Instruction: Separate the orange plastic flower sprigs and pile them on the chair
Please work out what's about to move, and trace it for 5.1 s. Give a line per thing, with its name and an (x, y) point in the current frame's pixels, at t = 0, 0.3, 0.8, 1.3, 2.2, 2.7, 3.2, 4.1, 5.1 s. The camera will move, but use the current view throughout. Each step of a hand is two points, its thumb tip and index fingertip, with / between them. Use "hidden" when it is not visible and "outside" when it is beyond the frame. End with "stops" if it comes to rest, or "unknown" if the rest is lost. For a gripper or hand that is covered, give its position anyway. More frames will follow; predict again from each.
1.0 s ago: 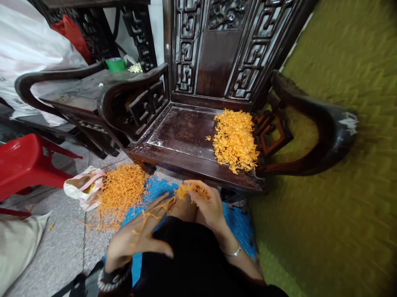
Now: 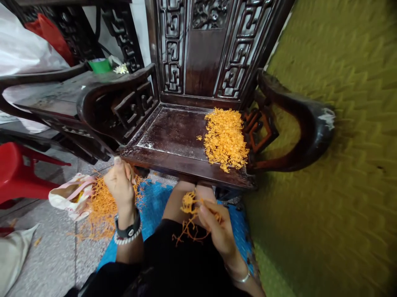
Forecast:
branched orange plastic flower sprig: (192, 218) (188, 213) (191, 228) (191, 207) (213, 200) (231, 192) (232, 200) (195, 196) (158, 191)
left hand: (121, 164)/(137, 181) (183, 190)/(185, 198) (117, 184)/(133, 200) (162, 181)/(170, 174) (180, 165)/(181, 180) (223, 132)/(219, 126) (221, 133)/(215, 129) (194, 187)/(201, 188) (154, 182)/(153, 184)
right hand: (197, 205)/(203, 227) (189, 198)/(195, 218) (196, 233)/(207, 257) unknown

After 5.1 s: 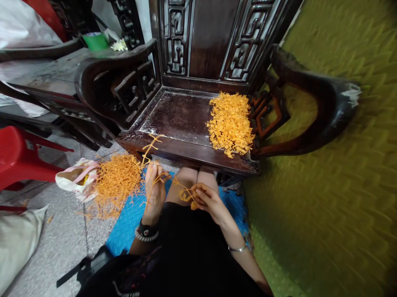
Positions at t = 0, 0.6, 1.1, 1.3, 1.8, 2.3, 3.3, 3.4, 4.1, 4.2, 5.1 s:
branched orange plastic flower sprig: (164, 173) (61, 194) (145, 168) (146, 170) (147, 174) (66, 187) (118, 164) (120, 164) (130, 162) (131, 161) (94, 188)
handful of orange plastic florets: hidden hidden hidden hidden (207, 203) (292, 221) (195, 198) (195, 200) hidden hidden (188, 224)
left hand: (160, 164)/(159, 166) (27, 195)/(40, 198) (142, 161)/(147, 172) (146, 165)/(151, 172) (144, 168)/(144, 185) (59, 174)/(59, 177) (113, 160)/(118, 164) (114, 159)/(120, 164) (124, 156)/(130, 162) (125, 157)/(132, 163) (84, 180)/(95, 189)
right hand: (195, 189)/(192, 190) (219, 183)/(212, 187) (173, 190)/(172, 190) (190, 179)/(189, 190) (213, 194)/(209, 213) (306, 206)/(284, 219) (195, 195)/(196, 194) (192, 197)/(194, 195) (186, 193)/(184, 192) (182, 195)/(179, 198) (188, 230)/(206, 234)

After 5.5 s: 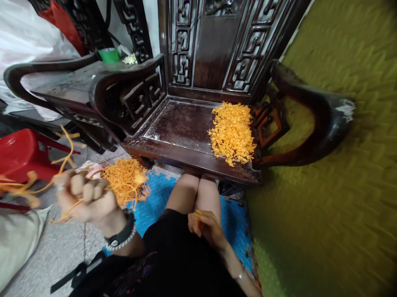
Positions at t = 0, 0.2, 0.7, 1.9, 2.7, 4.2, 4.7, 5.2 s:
branched orange plastic flower sprig: (68, 186) (117, 170) (147, 165) hidden (176, 160) hidden hidden hidden
tangle of bare orange plastic stems: (124, 180) (124, 180) (124, 180) (124, 180) (124, 180) (124, 180) (97, 172) (102, 155)
handful of orange plastic florets: (198, 216) (187, 219) (190, 206) (246, 207) (210, 195) hidden hidden hidden
left hand: (55, 181)/(62, 188) (114, 166)/(117, 177) (146, 166)/(145, 178) unknown
right hand: (203, 216)/(198, 235) (186, 214)/(174, 212) (192, 197)/(192, 209) (247, 199)/(248, 204) (216, 191)/(213, 206) (228, 121)/(233, 123) (217, 130)/(230, 114) (202, 170)/(202, 160)

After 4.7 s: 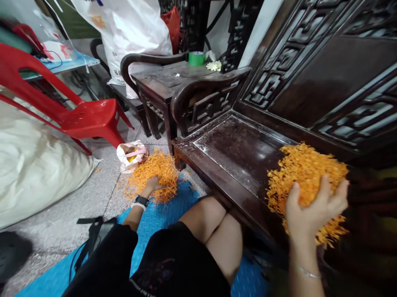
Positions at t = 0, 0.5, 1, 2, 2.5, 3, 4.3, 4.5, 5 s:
tangle of bare orange plastic stems: (154, 176) (156, 173) (153, 174) (155, 191) (152, 180) (163, 192) (165, 190) (166, 193) (166, 193)
small orange plastic floret: hidden hidden hidden hidden (177, 169) (196, 173) (186, 181) (232, 160) (257, 185)
left hand: (165, 178)/(161, 176) (165, 162)/(158, 158) (166, 177)/(158, 167) (169, 215)/(170, 211) unknown
right hand: (289, 184)/(323, 175) (242, 217)/(249, 207) (230, 210)/(240, 202) (173, 178)/(171, 180) (176, 175)/(171, 171) (193, 170)/(194, 185) (192, 168)/(186, 178) (252, 134)/(236, 160) (248, 172)/(247, 188)

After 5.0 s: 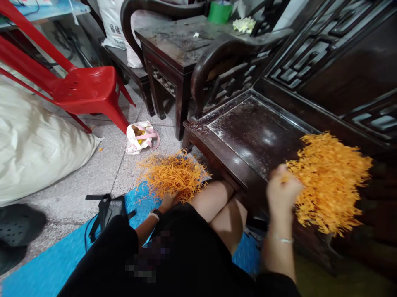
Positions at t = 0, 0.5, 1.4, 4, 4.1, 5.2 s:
tangle of bare orange plastic stems: (174, 177) (170, 177) (170, 177) (180, 187) stops
left hand: (178, 197)/(177, 191) (177, 198)/(175, 193) (180, 196)/(179, 190) (182, 141)/(179, 139) (183, 139)/(180, 136) unknown
right hand: (277, 164)/(271, 180) (331, 174)/(342, 183) (187, 173)/(194, 167) (233, 172)/(251, 162) stops

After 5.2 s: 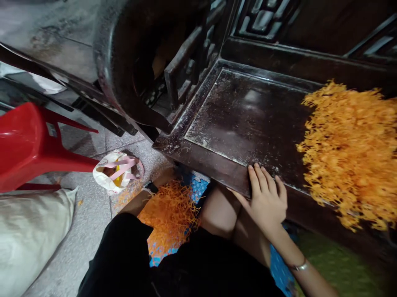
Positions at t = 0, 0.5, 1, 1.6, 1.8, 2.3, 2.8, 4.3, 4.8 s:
right hand: (237, 186)/(252, 165) (235, 191)/(252, 170) (235, 201)/(264, 183) (274, 257)/(266, 243) (255, 240)/(256, 228) (248, 230)/(262, 214) (253, 220)/(265, 208) stops

